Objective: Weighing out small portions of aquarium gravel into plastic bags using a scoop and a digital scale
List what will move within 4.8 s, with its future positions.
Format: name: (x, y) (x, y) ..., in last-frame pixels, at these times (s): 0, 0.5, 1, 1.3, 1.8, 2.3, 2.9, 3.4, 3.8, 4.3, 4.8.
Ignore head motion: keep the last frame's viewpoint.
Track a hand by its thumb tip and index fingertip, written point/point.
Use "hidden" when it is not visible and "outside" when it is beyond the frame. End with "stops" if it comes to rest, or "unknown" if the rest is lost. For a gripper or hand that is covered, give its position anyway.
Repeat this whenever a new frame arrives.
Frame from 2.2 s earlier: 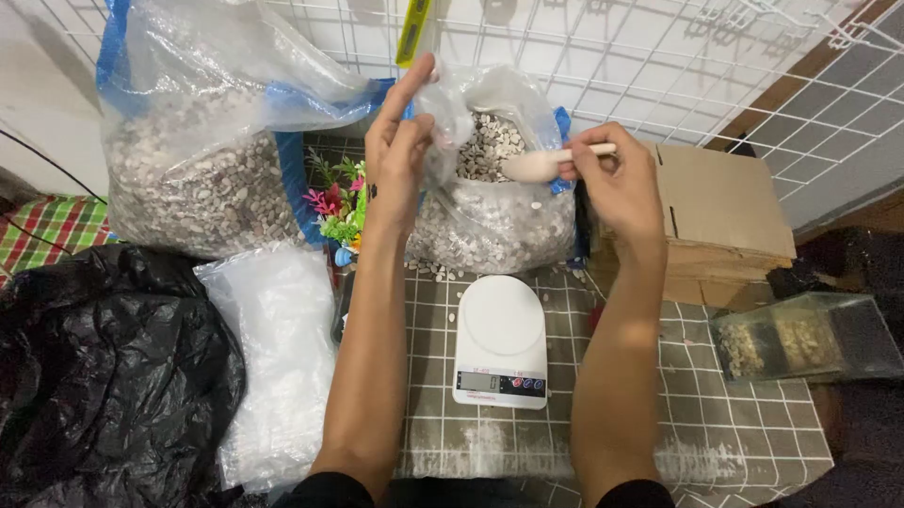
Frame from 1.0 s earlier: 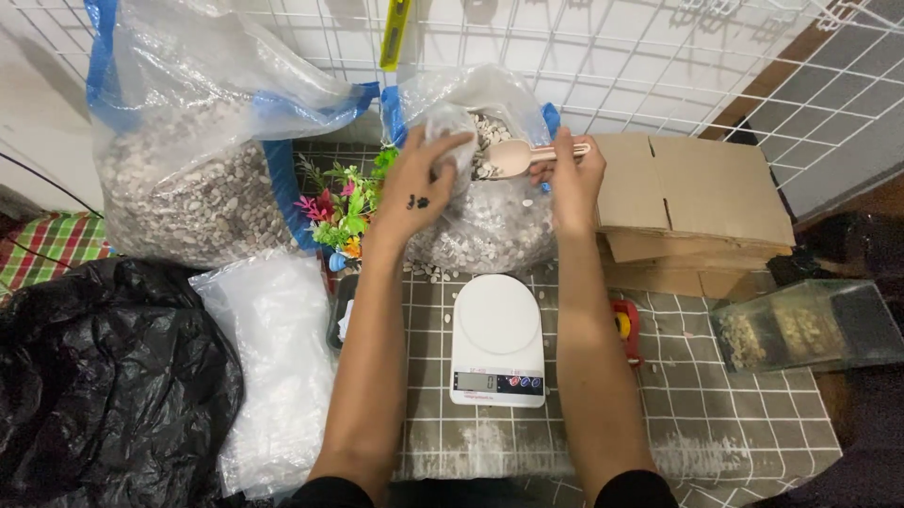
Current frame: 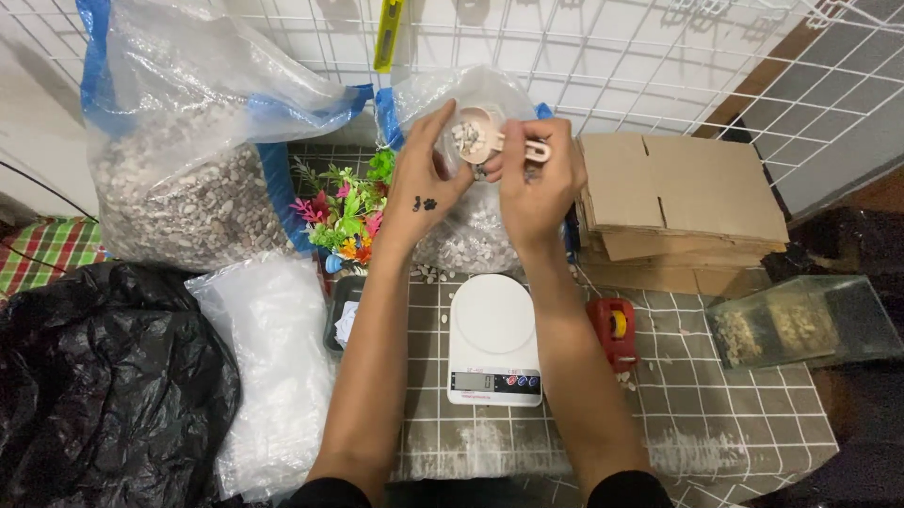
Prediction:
pale pink plastic scoop: (489, 138) (494, 113) (493, 128) (496, 142) (498, 156) (526, 136) (488, 130) (496, 126) (499, 128) (495, 120) (486, 129)
small clear plastic bag: (449, 158) (435, 145) (427, 148) (424, 149) (403, 141) (441, 155) (439, 158) (439, 162) (439, 164) (437, 157) (433, 157)
left hand: (469, 169)/(454, 101) (453, 166)/(412, 89) (437, 155)/(420, 131) (418, 149)/(417, 135) (395, 139)/(397, 127) (436, 174)/(453, 148) (432, 175)/(426, 150) (431, 179)/(434, 171) (432, 178)/(427, 168) (439, 164)/(435, 149) (423, 169)/(416, 159)
right hand: (512, 121)/(511, 136) (509, 129)/(516, 123) (526, 129)/(521, 131) (534, 129)/(530, 135) (537, 133)/(533, 145) (585, 121)/(575, 134) (529, 115)/(528, 122) (538, 111)/(535, 120) (533, 113)/(534, 120) (552, 108)/(546, 121) (543, 109)/(535, 120)

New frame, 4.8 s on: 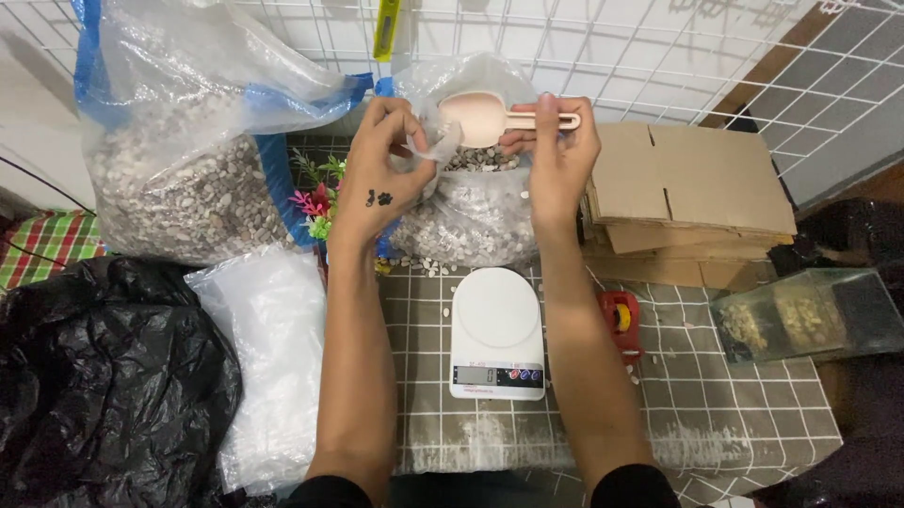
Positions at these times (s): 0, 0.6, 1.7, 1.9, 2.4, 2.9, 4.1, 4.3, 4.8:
pale pink plastic scoop: (489, 120) (506, 133) (528, 128) (548, 120) (528, 114) (488, 119) (525, 141) (516, 147) (502, 148)
small clear plastic bag: (435, 150) (415, 147) (434, 149) (429, 136) (453, 141) (460, 155) (435, 138) stops
left hand: (425, 162)/(417, 151) (426, 146)/(421, 141) (423, 104)/(436, 81) (418, 112)/(431, 76) (461, 147)/(465, 80) (459, 150)/(464, 77) (434, 117)/(443, 92) (426, 112)/(440, 81) (414, 114)/(429, 105)
right hand: (548, 99)/(540, 111) (540, 118)/(540, 123) (575, 111)/(575, 126) (604, 102)/(602, 120) (596, 87)/(588, 111) (501, 120)/(516, 109) (563, 114)/(568, 115) (558, 125)/(560, 125) (551, 133)/(557, 125)

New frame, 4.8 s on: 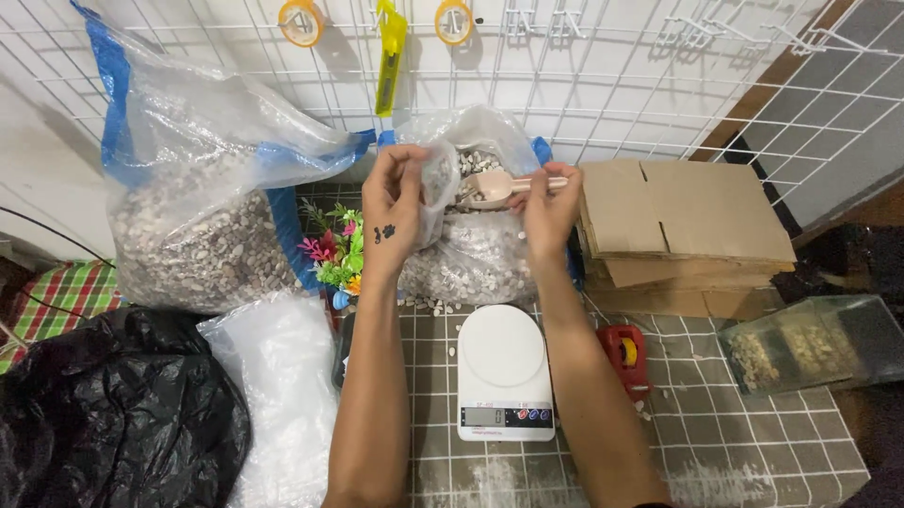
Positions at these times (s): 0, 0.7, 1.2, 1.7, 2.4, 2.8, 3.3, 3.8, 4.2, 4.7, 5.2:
pale pink plastic scoop: (497, 188) (501, 165) (467, 162) (499, 179) (496, 198) (496, 198) (496, 198) (496, 198) (496, 198) (496, 198) (494, 186)
small clear plastic bag: (436, 186) (449, 191) (442, 195) (408, 185) (448, 233) (541, 272) (522, 301) (535, 330) stops
left hand: (411, 163)/(426, 154) (432, 178)/(451, 121) (417, 174)/(436, 128) (392, 167)/(390, 131) (433, 195)/(460, 153) (473, 221)/(497, 178) (477, 339)/(488, 302) (463, 363)/(478, 338) (471, 364)/(478, 337) (462, 357)/(469, 333) (480, 363)/(491, 339)
right hand: (543, 172)/(549, 165) (548, 145)/(560, 141) (485, 179)/(487, 174) (512, 172)/(525, 173) (429, 270)/(464, 266) (523, 282)/(562, 316) (525, 320)/(536, 328) (593, 387)/(599, 310) (617, 346)/(589, 314) (611, 313)/(599, 297) (529, 215)/(535, 196)

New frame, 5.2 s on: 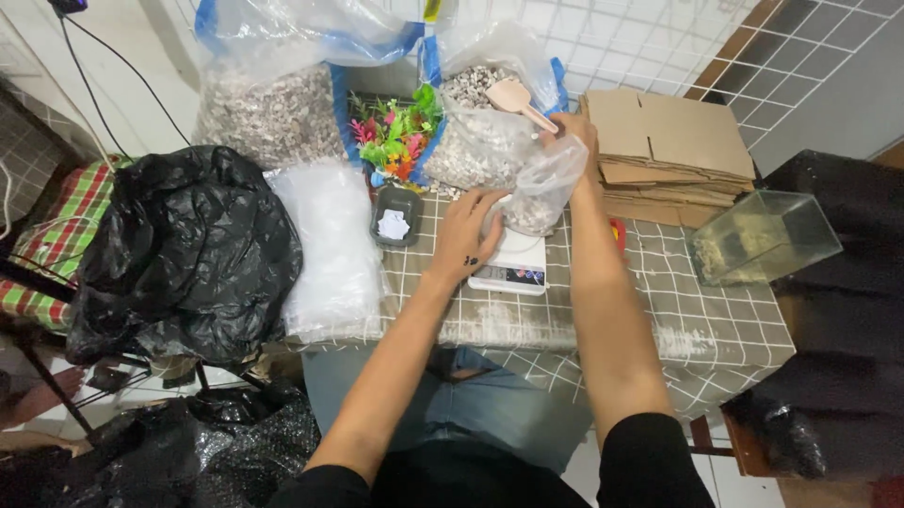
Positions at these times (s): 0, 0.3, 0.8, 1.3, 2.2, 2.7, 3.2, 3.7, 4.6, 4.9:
pale pink plastic scoop: (517, 102) (545, 103) (651, 194) (592, 227) (584, 215) (581, 220) (575, 223) (562, 211) (583, 96) (608, 133)
small clear plastic bag: (542, 189) (543, 188) (550, 191) (553, 191) (552, 218) (552, 219) (548, 227) (539, 217) stops
left hand: (500, 213)/(512, 191) (495, 209)/(506, 190) (483, 197)/(495, 184) (562, 166)/(560, 146) (551, 191)/(551, 189) (531, 224)/(529, 197) (524, 241)/(528, 213) (513, 226)/(515, 196) (499, 211)/(503, 200) (494, 209)/(501, 197)
right hand: (543, 132)/(550, 117) (574, 130)/(575, 121) (730, 208)/(718, 198) (633, 201)/(626, 211) (614, 215)/(613, 213) (626, 218)/(621, 216) (615, 214)/(609, 217) (607, 209)/(605, 214) (612, 100)/(607, 91) (637, 146)/(631, 137)

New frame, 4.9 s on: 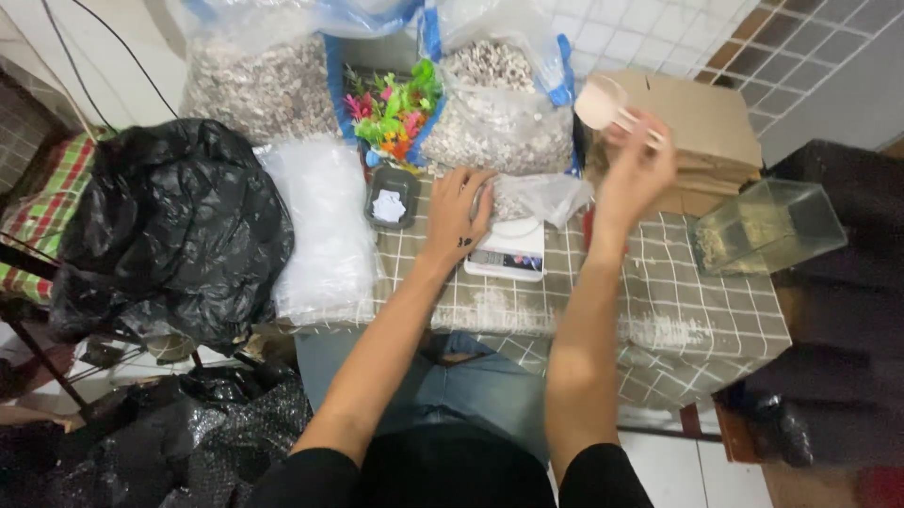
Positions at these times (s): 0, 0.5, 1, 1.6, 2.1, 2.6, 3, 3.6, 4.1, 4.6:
pale pink plastic scoop: (610, 109) (590, 203) (563, 204) (555, 207) (548, 211) (549, 201) (607, 208) (619, 113) (631, 137) (604, 214)
left hand: (490, 188)/(497, 176) (488, 184)/(492, 174) (499, 192)/(502, 187) (498, 195)/(501, 188) (496, 194)/(499, 189) (496, 195)/(497, 189) (490, 188)/(492, 184) (451, 169)/(462, 162) (460, 172)/(470, 165) (469, 175)/(477, 171)
right hand: (641, 123)/(634, 114) (647, 207)/(632, 205) (604, 199)/(591, 198) (598, 210)/(585, 203) (596, 214)/(579, 207) (592, 207)/(581, 203) (661, 229)/(646, 226) (656, 116)/(649, 111) (667, 157)/(664, 143) (678, 219)/(647, 217)

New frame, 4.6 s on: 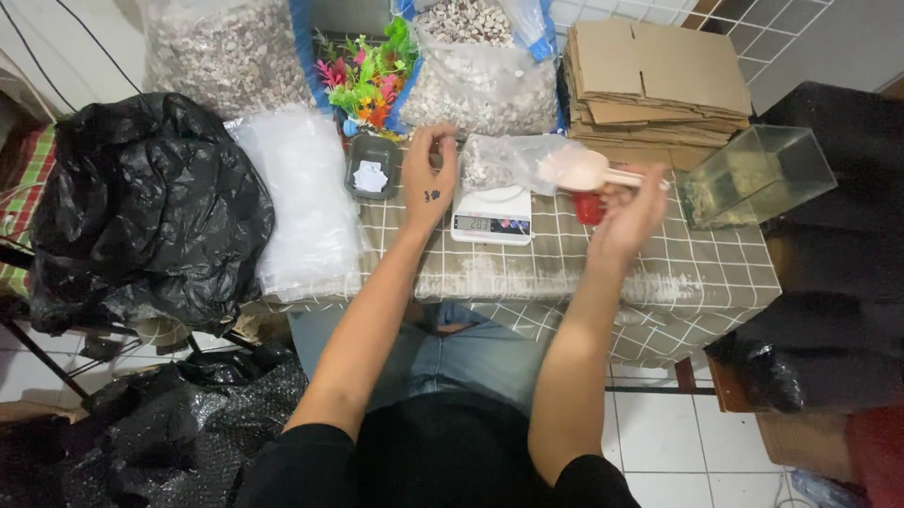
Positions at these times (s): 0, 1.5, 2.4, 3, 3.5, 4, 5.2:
pale pink plastic scoop: (589, 171) (537, 155) (559, 155) (622, 153) (540, 6) (654, 147) (554, 168)
left hand: (448, 137)/(456, 131) (482, 156)/(489, 146) (480, 165)/(488, 160) (477, 167)/(499, 150) (473, 160)/(486, 140) (467, 153)/(476, 128) (490, 186)/(493, 150)
right hand: (664, 170)/(633, 171) (584, 146)/(569, 149) (613, 155)/(597, 159) (683, 168)/(664, 164) (545, 23)/outside (716, 181)/(703, 162) (615, 170)/(591, 162)

